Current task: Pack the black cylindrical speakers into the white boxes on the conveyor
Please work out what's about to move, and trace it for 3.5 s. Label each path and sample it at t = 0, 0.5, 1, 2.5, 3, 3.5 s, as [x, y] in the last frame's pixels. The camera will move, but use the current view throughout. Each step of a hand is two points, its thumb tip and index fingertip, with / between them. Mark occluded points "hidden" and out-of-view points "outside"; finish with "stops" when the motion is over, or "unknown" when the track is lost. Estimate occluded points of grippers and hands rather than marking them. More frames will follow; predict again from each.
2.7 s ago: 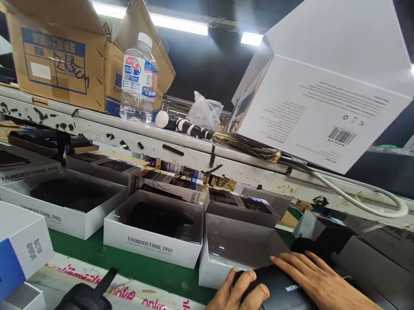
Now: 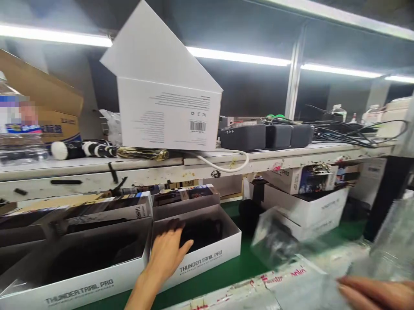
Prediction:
black cylindrical speaker: [199, 234] [196, 232] [195, 226] [188, 234] [177, 241] [183, 240]
white Thunder Trail Pro box: [197, 248] [197, 248] [197, 248] [197, 248] [171, 254] [170, 253]
clear plastic insert: hidden [221, 214] [226, 217] [204, 228] hidden hidden
left hand: [187, 240]/[184, 224] [203, 251]/[200, 225] [194, 245]/[192, 218] [187, 258]/[188, 222] [194, 269]/[183, 249] [195, 259]/[182, 258]

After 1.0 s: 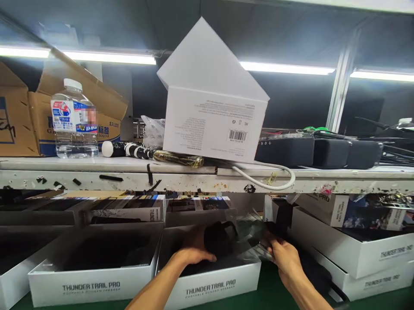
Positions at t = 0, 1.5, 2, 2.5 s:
black cylindrical speaker: [215, 241] [207, 249] [194, 254] [200, 255]
white Thunder Trail Pro box: [210, 269] [210, 269] [190, 269] [187, 266]
clear plastic insert: [252, 239] [226, 246] hidden hidden
left hand: [214, 264]/[212, 231] [205, 276]/[207, 235] [211, 292]/[200, 265] [212, 281]/[199, 276]
right hand: [263, 235]/[266, 237] [217, 253]/[223, 259] [222, 271]/[221, 262] unknown

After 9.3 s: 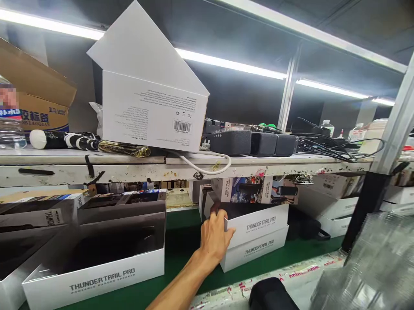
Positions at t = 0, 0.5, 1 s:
white Thunder Trail Pro box: [247, 220] [240, 223] [218, 236]
left hand: [229, 229]/[224, 221] [213, 233]/[211, 226] [191, 249]/[191, 242]

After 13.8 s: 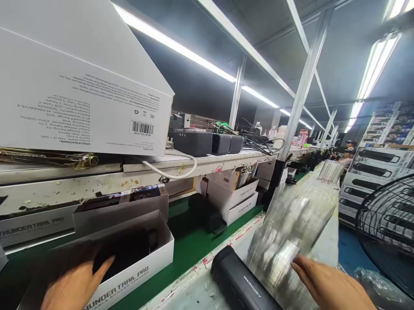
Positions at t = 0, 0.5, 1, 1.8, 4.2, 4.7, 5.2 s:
white Thunder Trail Pro box: [113, 269] [113, 269] [113, 269] [113, 269] outside outside outside
white Thunder Trail Pro box: [234, 192] [234, 192] [234, 192] [234, 192] [234, 192] [223, 201] [219, 202]
black cylindrical speaker: hidden [123, 252] [114, 263] [82, 250] outside outside outside
clear plastic insert: [285, 258] [229, 251] [163, 241] [135, 237] hidden hidden hidden

